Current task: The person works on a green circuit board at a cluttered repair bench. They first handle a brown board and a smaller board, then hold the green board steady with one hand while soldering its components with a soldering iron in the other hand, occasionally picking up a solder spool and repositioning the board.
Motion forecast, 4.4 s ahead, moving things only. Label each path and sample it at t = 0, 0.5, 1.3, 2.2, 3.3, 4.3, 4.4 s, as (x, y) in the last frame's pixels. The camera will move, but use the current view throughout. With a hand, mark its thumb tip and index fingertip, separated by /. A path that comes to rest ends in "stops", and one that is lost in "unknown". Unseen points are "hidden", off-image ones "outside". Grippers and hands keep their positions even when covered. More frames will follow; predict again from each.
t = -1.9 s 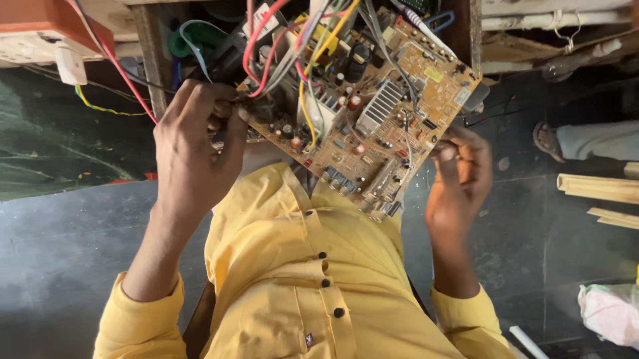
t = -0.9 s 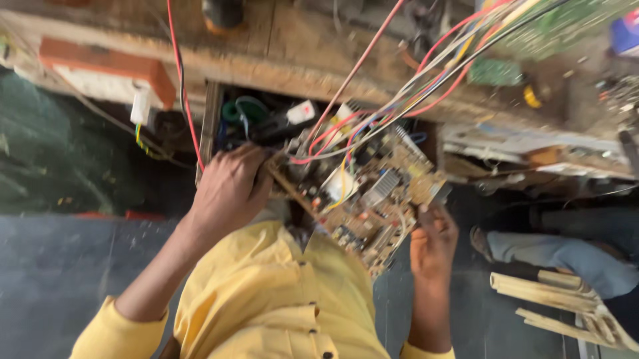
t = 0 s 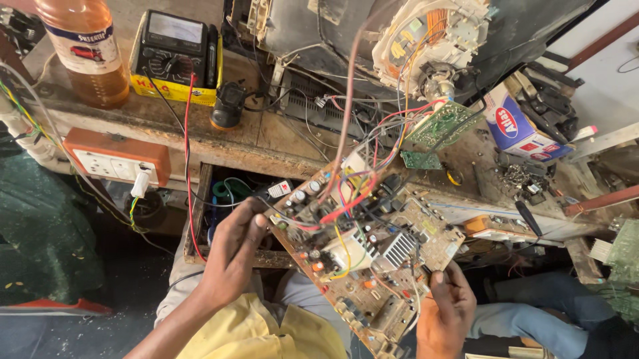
large green and brown circuit board: (364, 254) (334, 248) (321, 221) (332, 227) stops
left hand: (261, 217)/(273, 221) (249, 182)/(261, 178) (257, 171)/(262, 177) (257, 279)/(257, 277) (263, 296)/(266, 289) stops
right hand: (438, 276)/(438, 253) (377, 291)/(385, 272) (350, 293)/(348, 294) (352, 295)/(353, 293) (362, 306)/(367, 302) stops

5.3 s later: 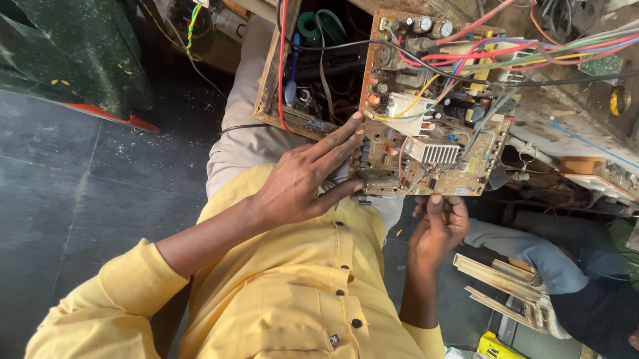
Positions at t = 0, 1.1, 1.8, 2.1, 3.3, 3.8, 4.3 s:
large green and brown circuit board: (436, 108) (426, 107) (412, 112) (418, 107) (485, 104) (455, 86) (469, 50)
left hand: (357, 189)/(359, 133) (347, 186)/(356, 139) (327, 63)/(336, 21) (346, 20)/outside outside unknown
right hand: (436, 196)/(437, 194) (424, 191)/(425, 188) (417, 188)/(419, 187) (427, 184)/(440, 184) (482, 183)/(485, 181) (483, 144)/(489, 142) (484, 131)/(491, 133)

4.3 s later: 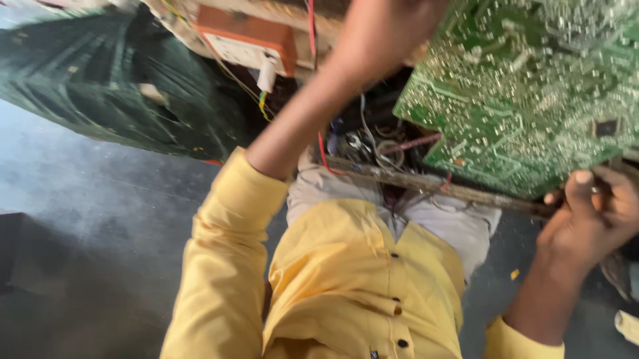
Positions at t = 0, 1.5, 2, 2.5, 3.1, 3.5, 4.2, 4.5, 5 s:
large green and brown circuit board: (534, 85) (491, 127) (491, 127) (491, 127) (491, 127) (491, 127) (516, 127) (529, 109) (502, 96)
black remote control: (592, 203) (592, 203) (592, 203) (592, 203) (628, 173) (594, 178) (576, 179) stops
right hand: (575, 172)/(590, 172) outside outside (606, 209)/(635, 204) (624, 196)/outside (585, 185)/(602, 175) (543, 197)/(552, 193) (544, 196)/(549, 192) (570, 232)/(567, 218)

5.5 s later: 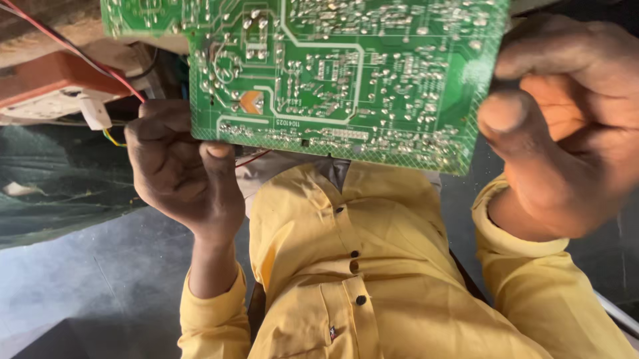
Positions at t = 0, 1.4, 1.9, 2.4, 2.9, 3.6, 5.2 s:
large green and brown circuit board: (334, 65) (262, 73) (257, 92) (259, 107) (316, 87) (272, 49) outside
left hand: (218, 138)/(189, 121) (150, 114)/(143, 78) (111, 159)/(103, 134) (112, 160)/(94, 140) (149, 135)/(109, 118) (262, 159)/(226, 125) outside
right hand: (495, 102)/(502, 70) (367, 132)/(362, 109) (437, 44)/(451, 32) outside (483, 48)/(499, 44) (456, 2)/outside (510, 33)/(511, 18)

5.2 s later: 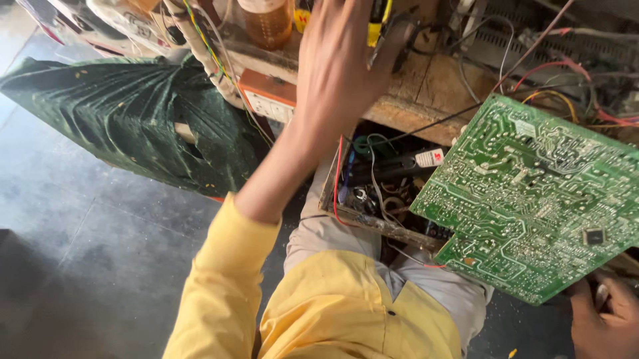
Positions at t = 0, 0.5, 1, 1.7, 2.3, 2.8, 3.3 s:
large green and brown circuit board: (529, 194) (543, 196) (550, 195) (564, 197) stops
pink and white toothbrush: hidden hidden hidden (586, 316) outside (619, 290) outside
right hand: (576, 280)/(579, 271) (581, 279)/(579, 276) (581, 283)/(582, 282) (628, 296)/(623, 286) outside outside outside

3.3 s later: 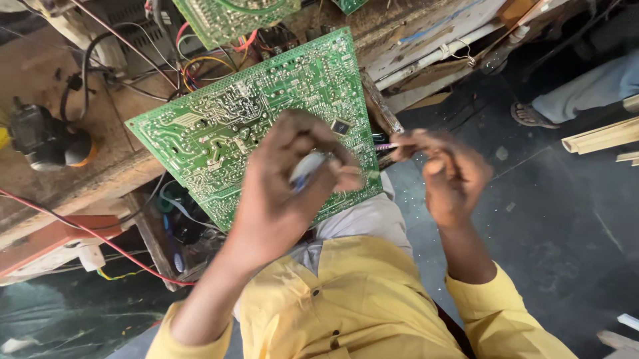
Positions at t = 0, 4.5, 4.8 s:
pink and white toothbrush: (387, 147) (410, 141) (410, 141)
solder spool with blue core: (308, 172) hidden (379, 135)
right hand: (431, 164)/(421, 136) (565, 48)/(538, 49) (551, 46)/(529, 45)

